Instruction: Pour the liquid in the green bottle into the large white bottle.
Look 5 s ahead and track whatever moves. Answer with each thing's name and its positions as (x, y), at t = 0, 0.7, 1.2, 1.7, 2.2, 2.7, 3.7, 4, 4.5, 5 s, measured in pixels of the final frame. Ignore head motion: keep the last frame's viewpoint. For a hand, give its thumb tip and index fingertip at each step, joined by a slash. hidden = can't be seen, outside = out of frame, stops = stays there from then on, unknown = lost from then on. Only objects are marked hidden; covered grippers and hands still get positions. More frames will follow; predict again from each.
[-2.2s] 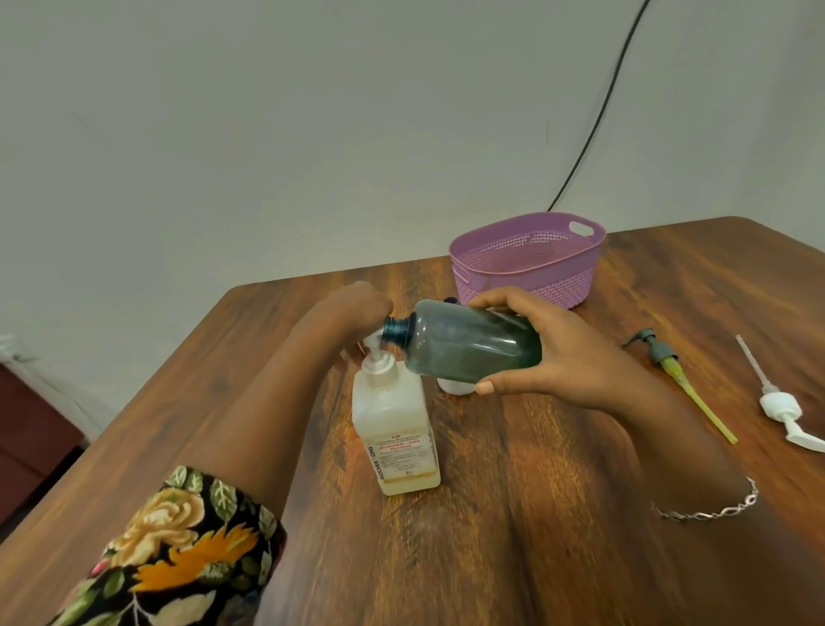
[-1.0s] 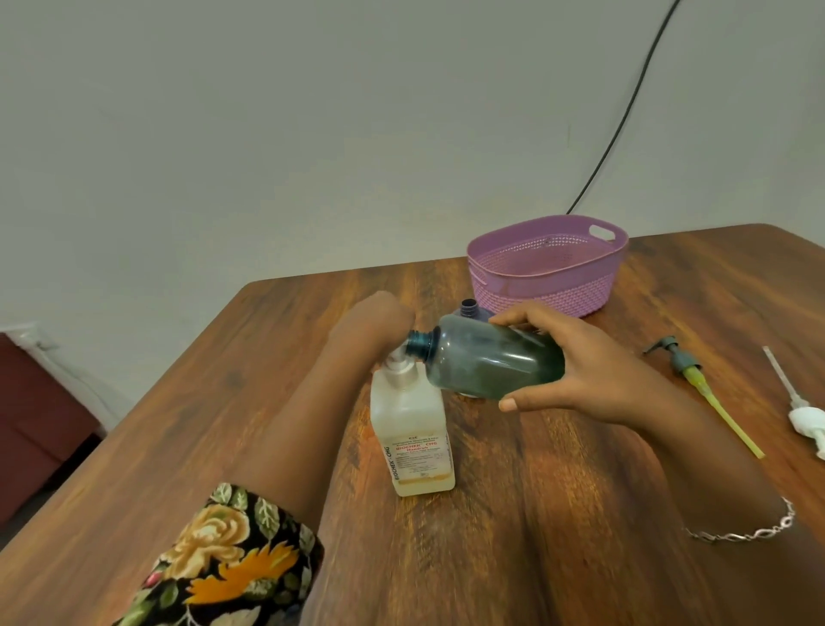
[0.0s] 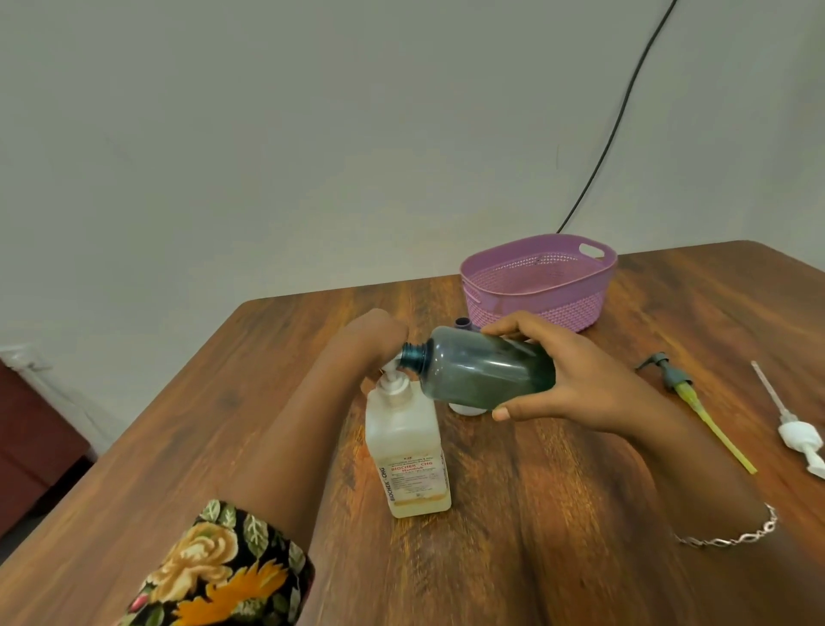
green translucent bottle: (481, 368) (480, 379) (481, 377) (481, 368) (477, 362) (472, 353) (468, 356) (470, 365) stops
left hand: (397, 363)/(393, 356) (389, 339)/(388, 354) (395, 345)/(393, 364) (413, 324)/(399, 351) (408, 316)/(395, 342) (415, 296)/(398, 325) (393, 348)/(411, 358) (390, 355)/(397, 359) (391, 351)/(396, 360) (393, 354)/(398, 369)
right hand: (486, 414)/(482, 340) (486, 427)/(475, 349) (486, 423)/(480, 348) (484, 421)/(473, 340) (487, 415)/(468, 338) (488, 398)/(467, 327) (475, 410)/(465, 329) (472, 417)/(469, 339) (475, 417)/(471, 345) (476, 424)/(471, 348)

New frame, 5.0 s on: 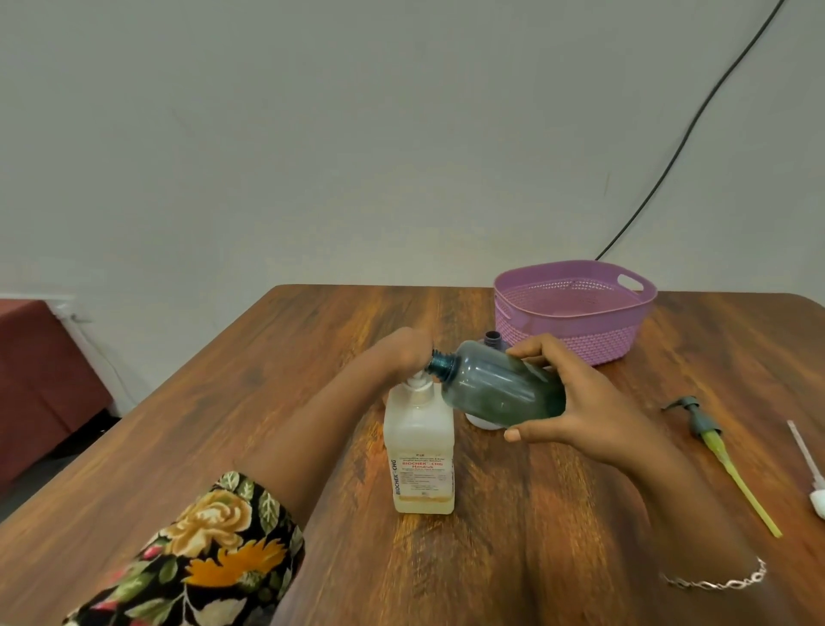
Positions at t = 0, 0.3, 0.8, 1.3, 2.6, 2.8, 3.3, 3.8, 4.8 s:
left hand: (422, 356)/(425, 372) (441, 339)/(439, 360) (437, 342)/(444, 358) (438, 340)/(437, 360) (450, 340)/(444, 366) (437, 355)/(440, 370) (443, 352)/(448, 365) (456, 296)/(430, 346) (451, 336)/(441, 363)

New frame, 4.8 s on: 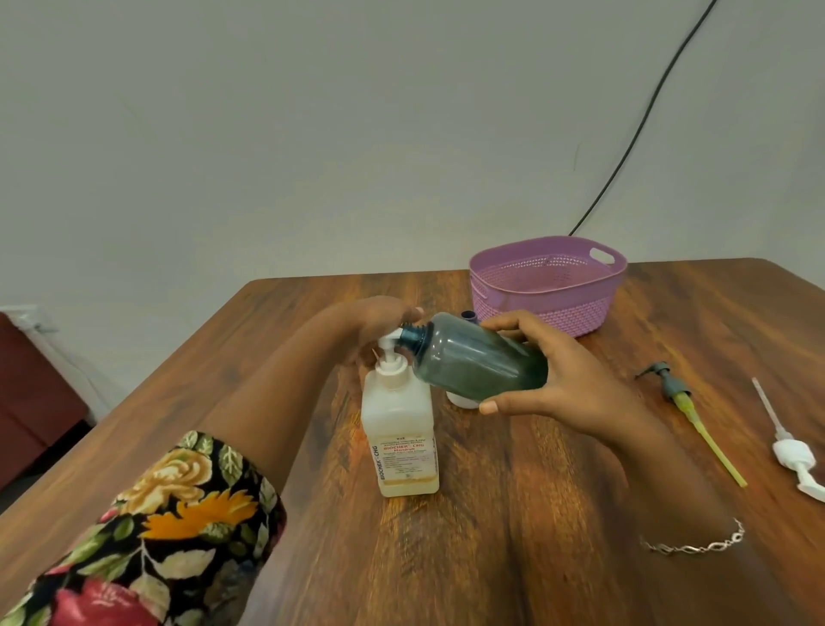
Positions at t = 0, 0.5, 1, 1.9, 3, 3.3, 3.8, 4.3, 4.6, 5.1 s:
left hand: (425, 319)/(417, 347) (417, 330)/(414, 347) (419, 322)/(417, 352) (421, 280)/(394, 338) (405, 324)/(396, 351) (407, 323)/(401, 345) (411, 310)/(409, 327) (405, 297)/(402, 337) (432, 287)/(411, 325) (429, 277)/(406, 317)

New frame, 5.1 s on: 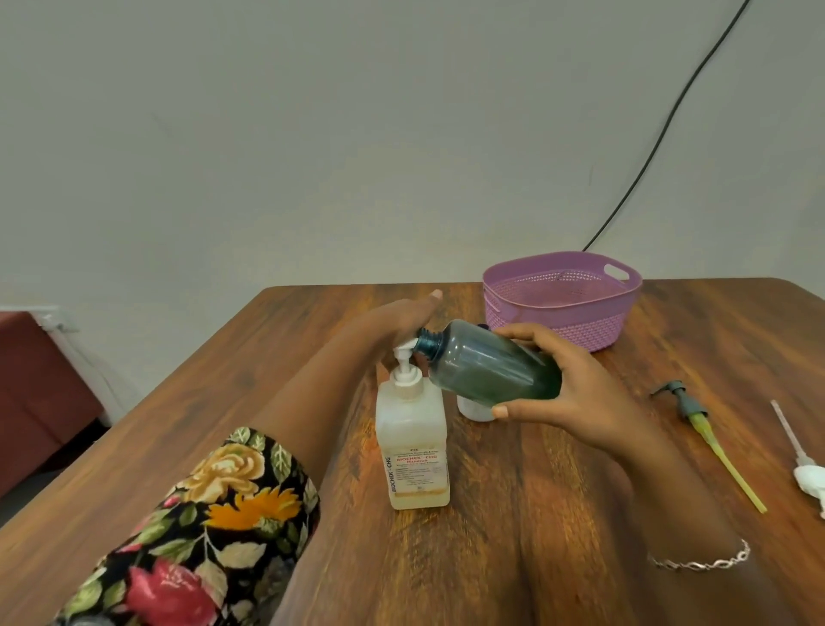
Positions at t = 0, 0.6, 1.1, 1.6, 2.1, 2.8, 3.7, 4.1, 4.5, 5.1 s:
green translucent bottle: (491, 364) (489, 361) (483, 375) (485, 380) (480, 389) (481, 369) (477, 380) (481, 386) (483, 370) (479, 378)
left hand: (444, 290)/(420, 328) (439, 290)/(417, 330) (443, 291)/(415, 326) (433, 281)/(411, 329) (427, 303)/(414, 344) (438, 287)/(419, 321) (437, 298)/(416, 326) (433, 291)/(412, 339) (448, 283)/(404, 324) (429, 290)/(399, 331)
right hand: (487, 411)/(492, 332) (488, 406)/(488, 329) (477, 421)/(486, 345) (486, 435)/(486, 355) (475, 444)/(484, 364) (474, 422)/(489, 349) (467, 435)/(483, 357) (476, 432)/(488, 362) (477, 418)/(489, 347) (471, 430)/(486, 361)

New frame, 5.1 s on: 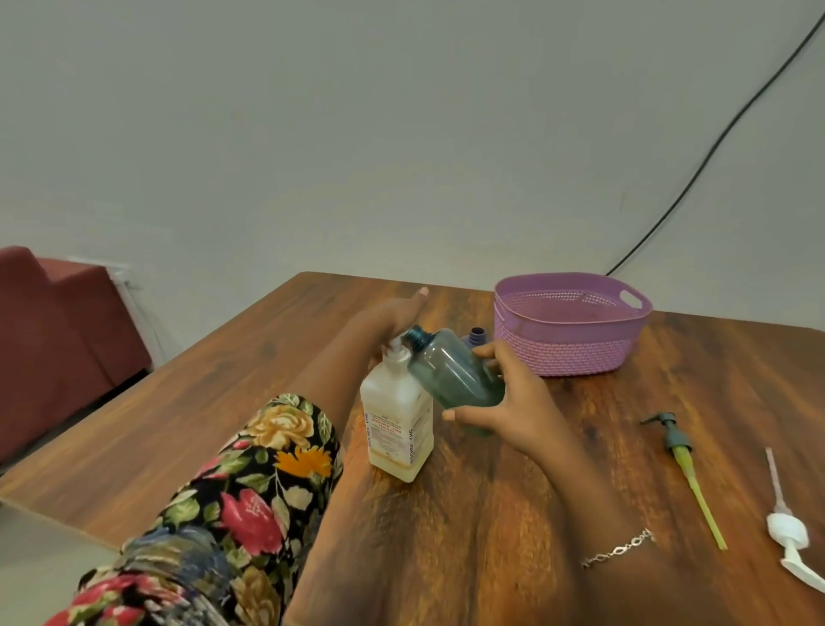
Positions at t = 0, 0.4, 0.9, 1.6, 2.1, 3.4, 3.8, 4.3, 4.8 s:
left hand: (428, 288)/(401, 322) (437, 290)/(411, 320) (439, 279)/(418, 311) (443, 284)/(423, 314) (439, 282)/(418, 315) (428, 292)/(409, 324) (427, 295)/(409, 328) (435, 293)/(416, 326) (438, 296)/(417, 324)

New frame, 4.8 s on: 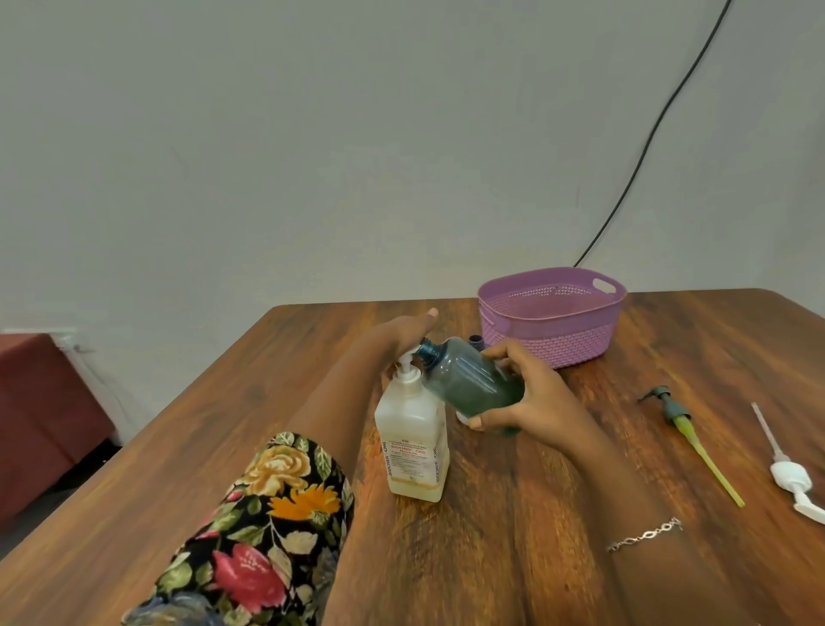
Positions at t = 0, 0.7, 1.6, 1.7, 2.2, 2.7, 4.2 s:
left hand: (435, 311)/(415, 342) (423, 316)/(406, 340) (438, 314)/(416, 350) (433, 323)/(416, 359) (425, 341)/(423, 351) (419, 359)/(409, 337) (407, 370)/(411, 346)

